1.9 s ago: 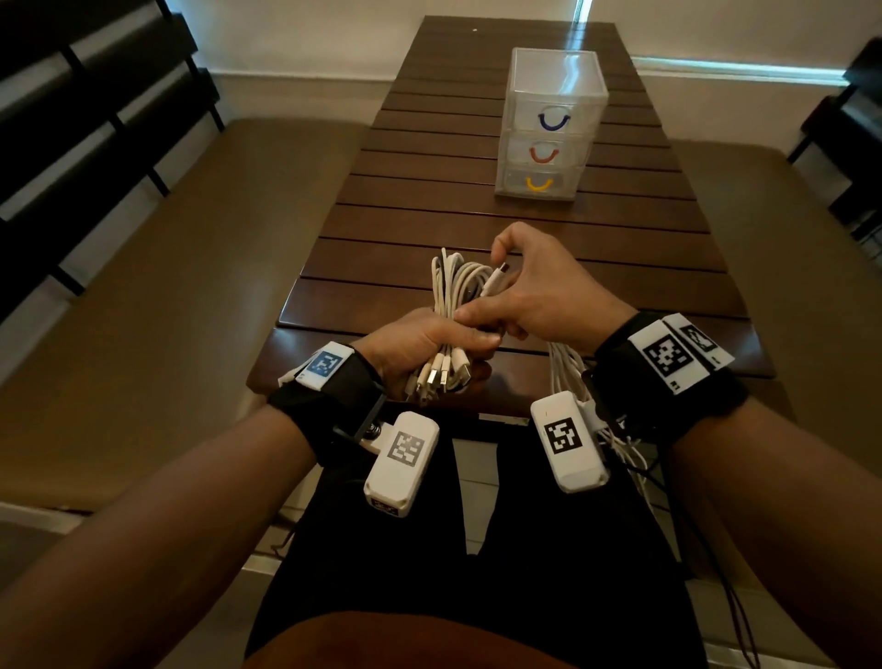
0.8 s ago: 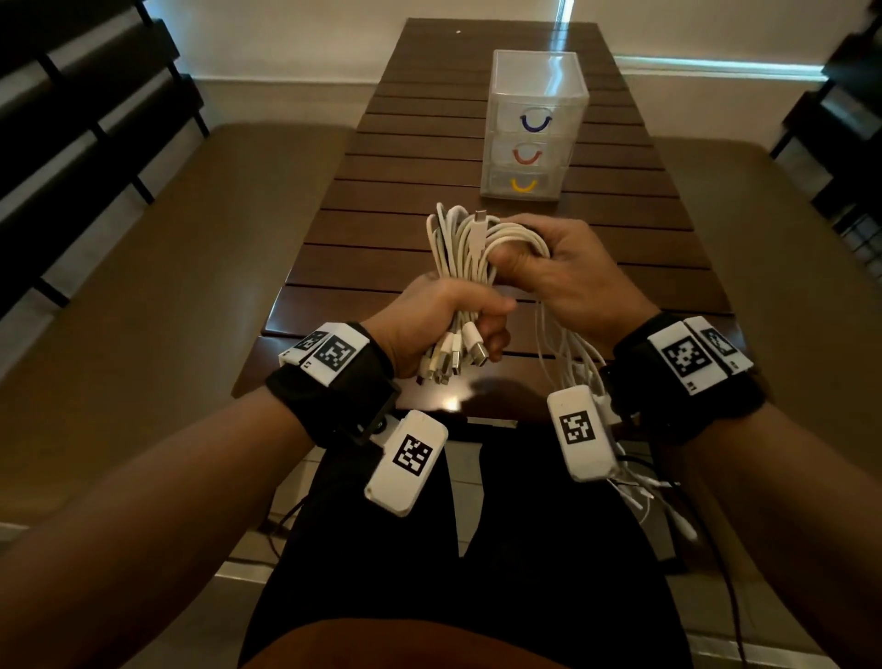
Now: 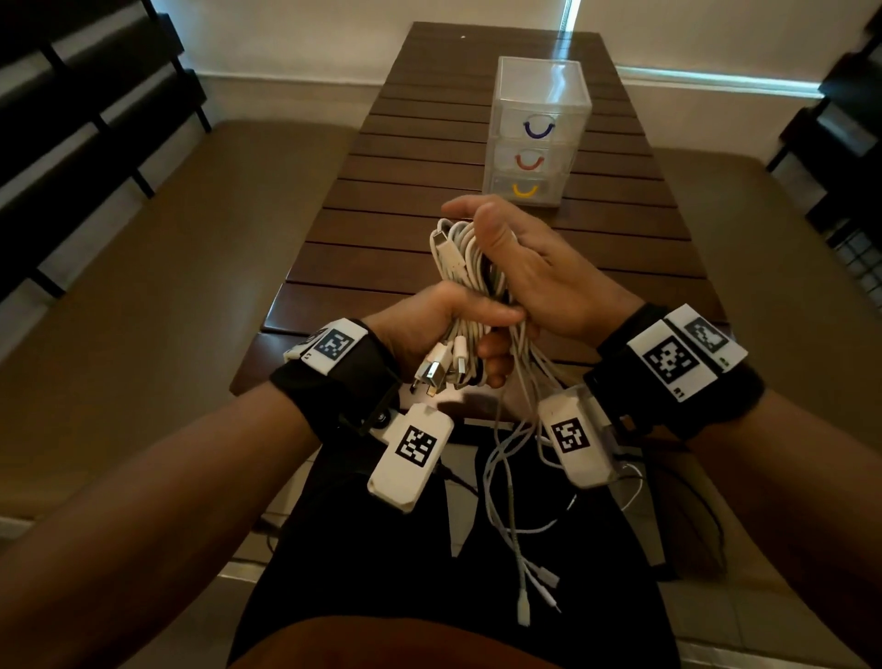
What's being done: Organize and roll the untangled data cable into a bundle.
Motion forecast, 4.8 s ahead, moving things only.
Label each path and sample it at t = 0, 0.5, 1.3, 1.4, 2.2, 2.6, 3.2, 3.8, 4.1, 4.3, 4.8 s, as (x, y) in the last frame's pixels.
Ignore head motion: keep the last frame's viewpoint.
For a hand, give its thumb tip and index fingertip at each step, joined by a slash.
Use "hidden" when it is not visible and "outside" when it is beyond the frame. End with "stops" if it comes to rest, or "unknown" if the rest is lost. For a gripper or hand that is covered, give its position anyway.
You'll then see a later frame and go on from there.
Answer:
bundle of white data cables: (466, 295) (470, 317) (466, 310) (464, 309) (384, 245) (360, 252) (416, 278) (423, 280) (420, 282) (428, 283) (434, 288)
left hand: (538, 320)/(537, 330) (517, 357)/(518, 361) (505, 330)/(532, 313) (505, 328)/(530, 322) (412, 203)/(412, 235) (382, 226)/(381, 246) (455, 247)/(455, 293) (449, 302)/(467, 304) (454, 308)/(467, 298) (472, 298)/(483, 293) (475, 302)/(478, 298)
right hand: (478, 207)/(442, 212) (432, 228)/(425, 246) (413, 182)/(429, 182) (414, 184)/(427, 175) (434, 309)/(429, 303) (440, 351)/(456, 365) (452, 269)/(435, 261) (430, 257)/(450, 225) (436, 250)/(455, 214) (443, 229)/(442, 223) (455, 228)/(440, 219)

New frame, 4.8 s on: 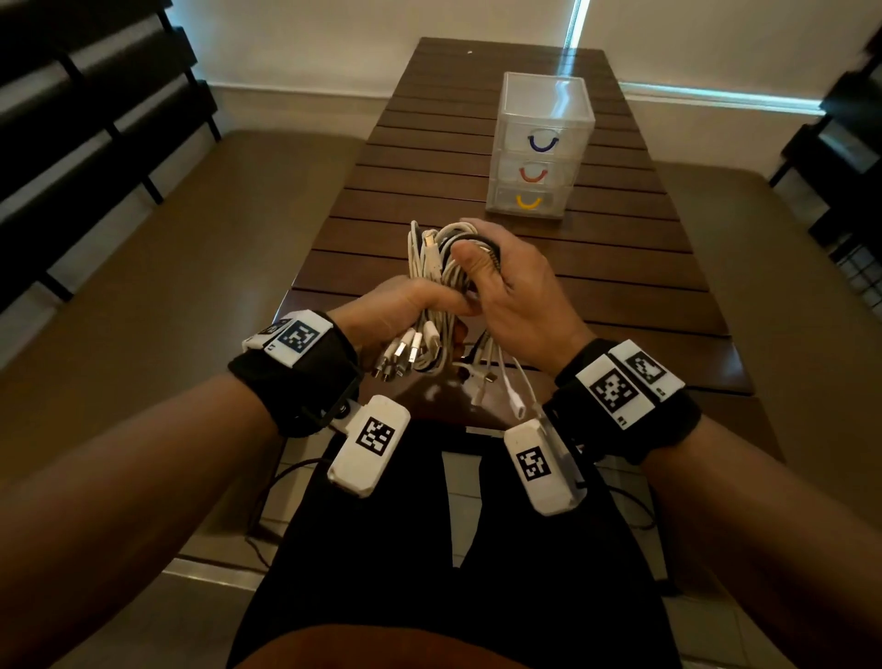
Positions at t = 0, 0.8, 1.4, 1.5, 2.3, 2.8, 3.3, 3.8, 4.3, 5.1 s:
bundle of white data cables: (438, 297) (446, 315) (457, 344) (460, 343) (470, 352) (460, 348) (377, 294) (379, 298) (402, 306) (403, 306)
left hand: (478, 311)/(481, 307) (482, 320)/(499, 319) (498, 364)/(516, 360) (498, 372)/(512, 366) (514, 365)/(532, 369) (498, 368)/(519, 372) (413, 285)/(411, 278) (417, 288)/(413, 301) (435, 294)/(452, 306) (438, 295)/(443, 303)
right hand: (459, 239)/(445, 230) (463, 245)/(447, 240) (465, 243)/(462, 268) (466, 235)/(459, 268) (460, 237)/(469, 290) (443, 230)/(449, 275) (435, 334)/(429, 369) (436, 351)/(451, 370) (426, 316)/(421, 309) (432, 276)/(403, 247)

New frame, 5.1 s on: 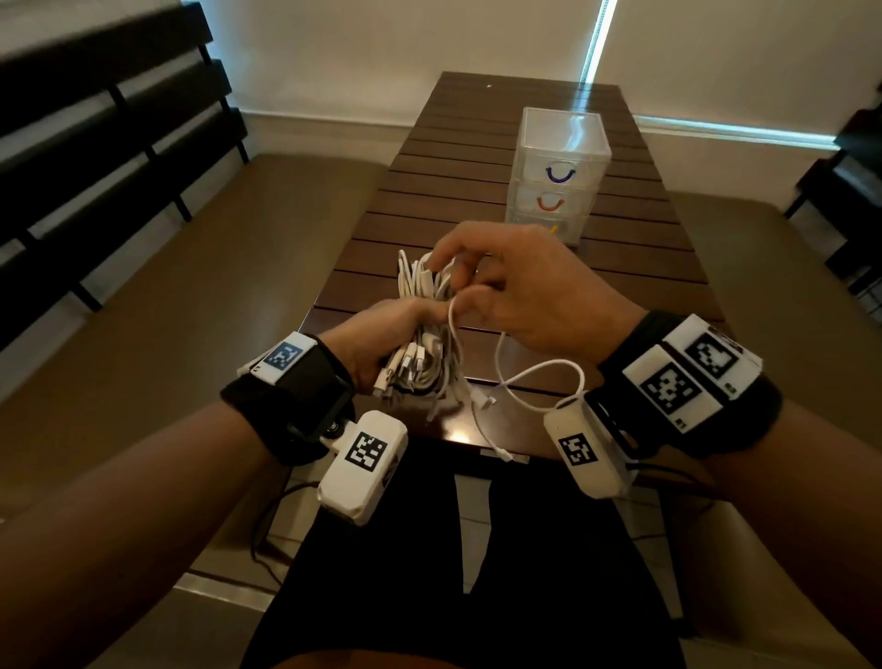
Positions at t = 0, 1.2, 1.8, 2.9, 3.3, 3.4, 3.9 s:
bundle of white data cables: (426, 328) (445, 310) (452, 307) (395, 264) (361, 263) (365, 266) (350, 265)
left hand: (459, 319)/(464, 326) (481, 336)/(500, 305) (488, 331)/(505, 327) (427, 254)/(422, 253) (391, 248)/(394, 256) (395, 252)/(402, 263) (374, 244)/(386, 252)
right hand: (456, 301)/(429, 272) (464, 244)/(459, 256) (468, 232)/(471, 212) (539, 269)/(529, 271) (599, 261)/(628, 231) (591, 238)/(613, 194) (466, 334)/(462, 352)

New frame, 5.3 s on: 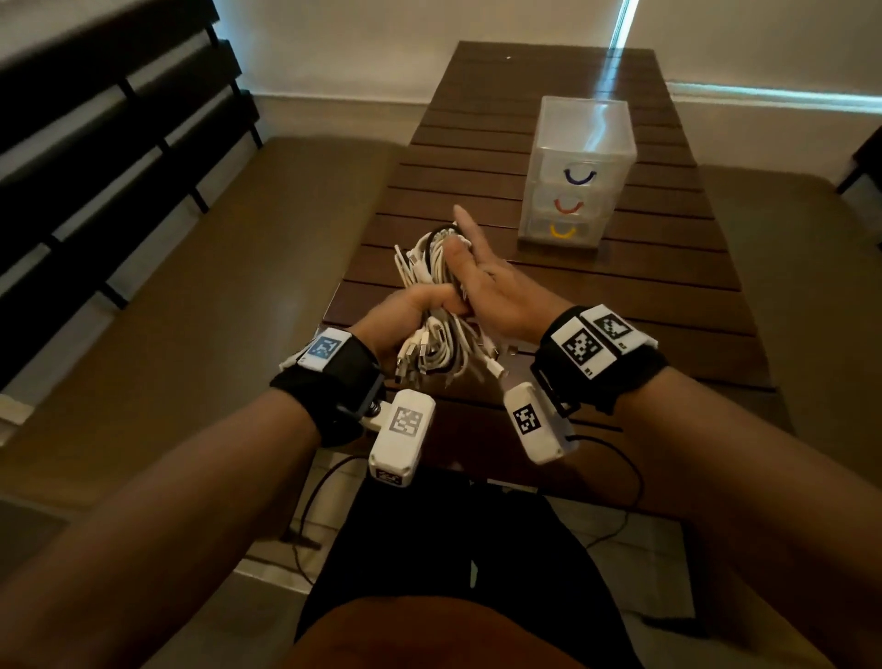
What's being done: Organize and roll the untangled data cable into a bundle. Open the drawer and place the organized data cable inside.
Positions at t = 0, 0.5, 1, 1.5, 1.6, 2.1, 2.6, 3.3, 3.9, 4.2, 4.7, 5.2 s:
bundle of white data cables: (437, 303) (473, 295) (455, 269) (459, 262) (458, 254) (421, 270) (414, 275) (421, 277) (423, 277) (425, 295) (456, 370) (492, 362)
clear plastic drawer unit: (576, 174) (576, 174) (578, 161) (556, 190) (543, 210) (492, 253) (482, 265) stops
clear drawer with yellow handle: (562, 230) (562, 230) (552, 223) (540, 258) (532, 279) (493, 326) (472, 334) (459, 362) (449, 417) (456, 451) stops
left hand: (467, 310)/(488, 310) (498, 305)/(501, 301) (474, 277)/(465, 271) (474, 271)/(475, 260) (473, 269)/(481, 248) (445, 300)/(463, 246) (434, 298)/(442, 260) (439, 301)/(444, 262) (437, 292)/(442, 262) (434, 317)/(451, 235) (467, 358)/(492, 283) (459, 383)/(492, 247)
right hand: (448, 236)/(455, 206) (449, 214)/(467, 254) (505, 151)/(543, 114) (504, 188)/(540, 160) (490, 210)/(526, 176) (558, 262)/(563, 241) (514, 339)/(504, 332) (452, 370)/(459, 361) (450, 434)/(431, 425) (474, 364)/(459, 370) (417, 402)/(412, 351) (488, 404)/(489, 379)

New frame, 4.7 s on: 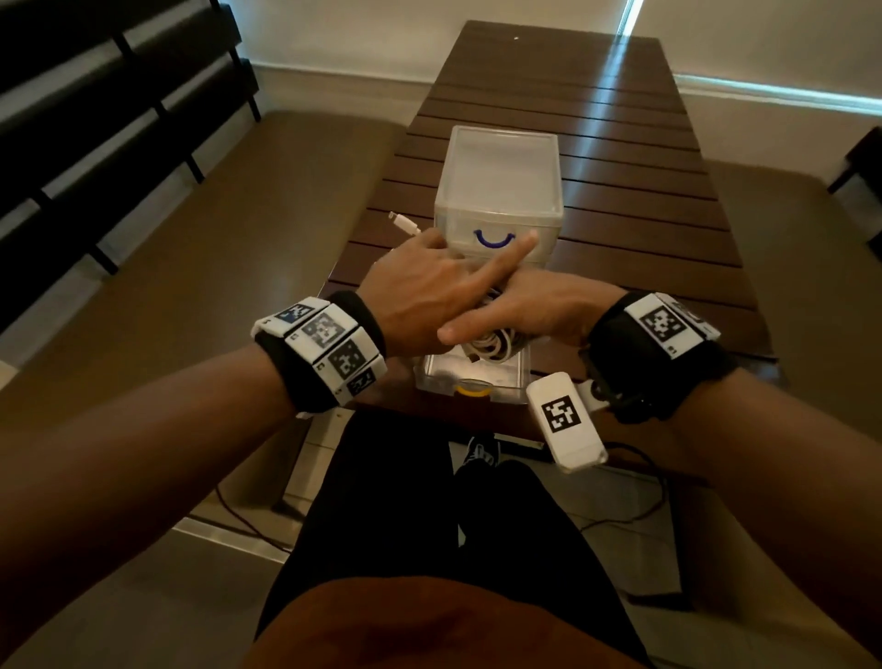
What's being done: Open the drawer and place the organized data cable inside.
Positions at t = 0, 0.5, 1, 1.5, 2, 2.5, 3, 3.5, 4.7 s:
bundle of white data cables: (475, 314) (509, 312) (494, 319) (484, 326) (482, 337) (498, 336) (499, 334) (501, 337) (497, 330)
clear plastic drawer unit: (496, 221) (496, 221) (495, 218) (496, 214) (520, 216) stops
left hand: (487, 303)/(515, 229) (475, 332)/(514, 196) (480, 231)/(494, 195) (486, 229)/(498, 197) (479, 316)/(482, 313) (505, 368)/(497, 305) (507, 370)/(512, 287) (513, 369)/(523, 295) (500, 357)/(490, 292)
right hand: (439, 338)/(429, 298) (503, 352)/(504, 330) (486, 342)/(507, 292) (472, 348)/(510, 303) (483, 313)/(510, 312) (511, 309)/(508, 298) (517, 311)/(517, 286) (516, 321)/(515, 288) (507, 329)/(521, 306)

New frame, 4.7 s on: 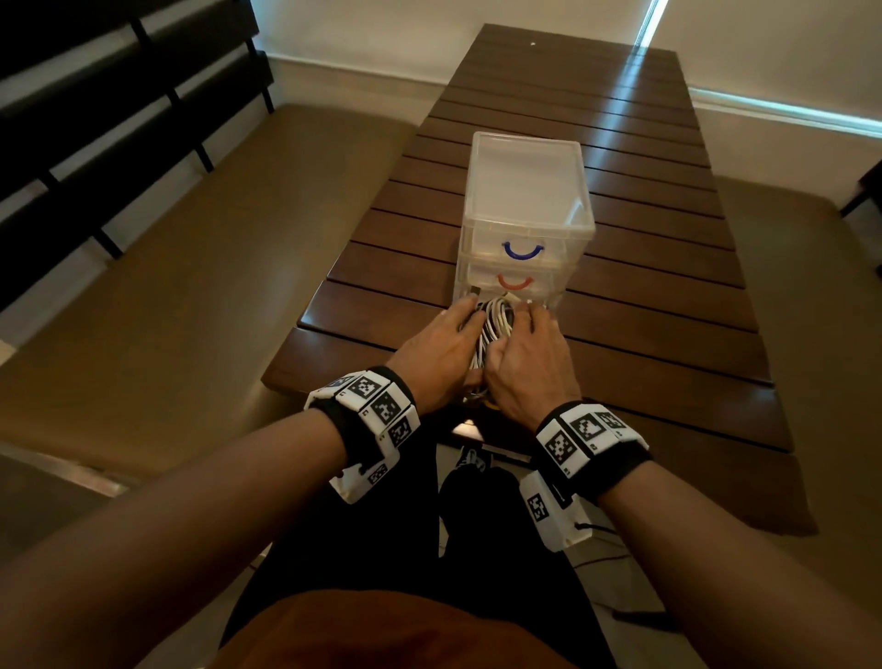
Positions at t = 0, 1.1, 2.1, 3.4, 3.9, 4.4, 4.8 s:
bundle of white data cables: (491, 339) (493, 342) (491, 340) (504, 314) (513, 305) (516, 295) (509, 294)
clear plastic drawer unit: (522, 228) (522, 228) (549, 225) (538, 219) (536, 220) (538, 217) (531, 216)
clear drawer with yellow handle: (485, 366) (485, 366) (503, 354) (511, 328) (514, 316) (514, 303) (509, 301)
left hand: (492, 367)/(486, 300) (503, 370)/(497, 303) (507, 235)/(539, 197) (512, 223)/(536, 192) stops
right hand: (500, 339)/(517, 316) (505, 336)/(516, 315) (489, 333)/(496, 300) (499, 341)/(484, 292) (488, 324)/(483, 320) (490, 305)/(484, 303) (484, 309)/(476, 289)

